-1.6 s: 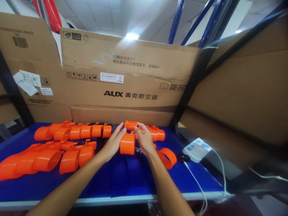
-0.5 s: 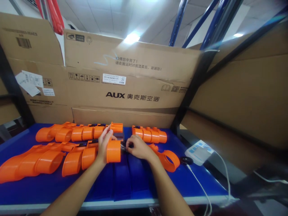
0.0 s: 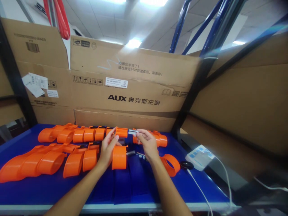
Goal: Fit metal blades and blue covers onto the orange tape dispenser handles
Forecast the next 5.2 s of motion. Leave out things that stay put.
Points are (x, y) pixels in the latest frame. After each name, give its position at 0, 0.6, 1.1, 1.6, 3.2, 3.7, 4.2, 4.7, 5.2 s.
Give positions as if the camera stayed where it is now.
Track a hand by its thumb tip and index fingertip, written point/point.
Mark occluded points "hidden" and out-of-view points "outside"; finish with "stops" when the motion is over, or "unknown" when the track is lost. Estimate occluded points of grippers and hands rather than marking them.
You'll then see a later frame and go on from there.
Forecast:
orange tape dispenser handle: (119, 154) (120, 154) (123, 157) (125, 158) hidden hidden (120, 155) (122, 156) (124, 157)
silver metal blade: (133, 131) (134, 131) (132, 132) (129, 131) hidden hidden (124, 129) stops
black plastic roller: hidden hidden hidden hidden hidden (131, 131) (133, 141) (132, 143) (131, 134)
left hand: (118, 134)/(115, 128) (119, 136)/(117, 129) (124, 139)/(121, 129) (125, 141)/(122, 130) unknown
right hand: (137, 133)/(137, 130) (137, 133)/(138, 130) (135, 135)/(135, 132) (136, 136)/(137, 125) (125, 147)/(124, 144) (134, 135)/(134, 134) (137, 137)/(133, 130) (136, 139)/(130, 132) (136, 136)/(135, 131)

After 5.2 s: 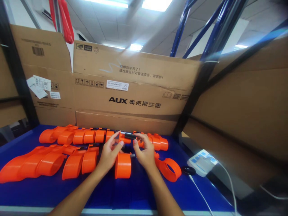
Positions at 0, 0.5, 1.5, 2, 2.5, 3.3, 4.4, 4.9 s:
orange tape dispenser handle: (123, 160) (120, 160) (117, 157) (117, 158) (120, 159) (121, 161) (121, 160) (123, 169)
silver metal blade: (126, 133) (123, 134) (119, 131) (119, 131) (120, 132) (121, 134) (120, 133) hidden
black plastic roller: (130, 137) (123, 137) (119, 134) (119, 134) (120, 136) (121, 137) (120, 136) hidden
blue plastic cover: hidden hidden hidden hidden (135, 143) (130, 138) (127, 144) (131, 150)
left hand: (123, 141)/(120, 132) (122, 143)/(119, 131) (118, 138)/(114, 131) (118, 139)/(115, 130) (121, 140)/(117, 132) (122, 141)/(119, 134) (122, 140)/(119, 134) (129, 153)/(130, 138)
right hand: (135, 139)/(135, 134) (133, 139)/(129, 132) (128, 148)/(126, 150) (127, 150)/(127, 156) (132, 142)/(131, 138) (130, 143)/(130, 142) (131, 142)/(129, 137) (132, 144)/(128, 136)

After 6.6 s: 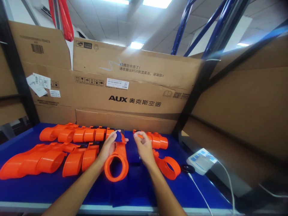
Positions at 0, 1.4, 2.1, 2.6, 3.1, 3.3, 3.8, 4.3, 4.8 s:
orange tape dispenser handle: (118, 157) (126, 147) (123, 143) (116, 139) (116, 139) (121, 137) (132, 141) (128, 135) (131, 136)
blue plastic cover: (118, 137) (125, 136) (131, 141) (128, 144) (127, 144) (132, 140) (136, 125) (129, 124) (132, 127)
left hand: (116, 133)/(120, 130) (120, 137)/(116, 129) (118, 140)/(116, 129) (122, 141)/(115, 131) (121, 141)/(114, 132) (121, 141)/(117, 128) (129, 152)/(131, 134) (125, 142)/(131, 127) (128, 142)/(134, 127)
right hand: (135, 133)/(135, 135) (131, 141)/(130, 132) (126, 147)/(130, 132) (125, 149)/(128, 134) (124, 150)/(128, 134) (129, 145)/(133, 131) (142, 131)/(133, 133) (139, 143)/(136, 144) (139, 149)/(134, 149)

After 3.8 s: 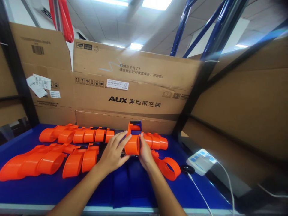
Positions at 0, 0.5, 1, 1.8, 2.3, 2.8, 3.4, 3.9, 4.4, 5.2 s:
orange tape dispenser handle: (132, 142) (129, 136) (131, 137) (131, 139) stops
orange tape dispenser handle: (148, 140) (148, 140) (148, 140) (148, 140) (148, 140) (147, 138) (150, 134) (126, 139) (123, 143) (117, 148)
blue plastic cover: (136, 126) (129, 125) (132, 128) hidden hidden hidden hidden hidden hidden hidden
left hand: (129, 153)/(131, 135) (125, 143)/(131, 128) (128, 143)/(134, 128) (127, 146)/(132, 132) (128, 142)/(130, 130) (126, 141)/(127, 132) (125, 141)/(126, 133) (120, 133)/(122, 129) unknown
right hand: (142, 132)/(133, 134) (139, 144)/(136, 145) (139, 150)/(134, 150) (141, 144)/(138, 147) (149, 143)/(147, 130) (148, 146)/(146, 134) (149, 141)/(149, 129) (125, 151)/(129, 136) (136, 146)/(134, 149) (139, 150)/(137, 151)

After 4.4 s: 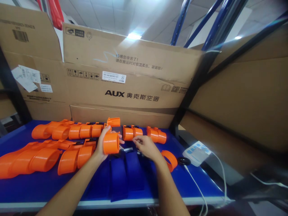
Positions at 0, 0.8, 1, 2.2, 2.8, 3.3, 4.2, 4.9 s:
orange tape dispenser handle: (120, 138) (114, 143) (116, 144) (117, 147) (119, 150) (121, 153) (121, 154) (121, 151)
silver metal blade: (128, 149) (129, 144) (133, 135) (132, 137) (137, 131) (139, 130) (137, 131) (131, 126)
right hand: (134, 140)/(132, 143) (137, 144)/(135, 145) (138, 137)/(138, 138) (129, 138)/(128, 128) (135, 131)/(135, 129) (137, 130)/(135, 130) (134, 132)/(133, 132) (137, 130)/(136, 124)

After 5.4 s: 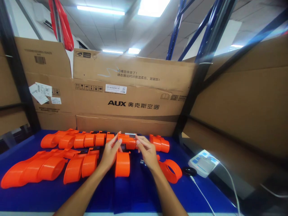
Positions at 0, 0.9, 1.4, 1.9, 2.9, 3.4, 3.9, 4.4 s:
orange tape dispenser handle: (123, 160) (112, 153) (114, 154) (115, 154) (125, 162) (126, 164) (120, 160) (121, 160)
silver metal blade: (130, 134) (114, 128) (115, 129) (116, 129) (126, 136) (127, 137) (121, 134) (122, 134)
black plastic roller: hidden hidden (125, 161) (125, 162) (129, 139) (128, 140) (121, 137) (122, 137)
left hand: (121, 139)/(120, 132) (110, 133)/(110, 142) (111, 133)/(112, 134) (112, 134)/(113, 133) (125, 142)/(123, 135) (126, 146)/(124, 137) (122, 142)/(119, 138) (122, 142)/(120, 138)
right hand: (137, 141)/(135, 134) (127, 154)/(127, 155) (121, 163)/(124, 159) (121, 162)/(124, 161) (134, 142)/(132, 137) (132, 143)/(130, 138) (140, 150)/(141, 150) (138, 156)/(139, 154)

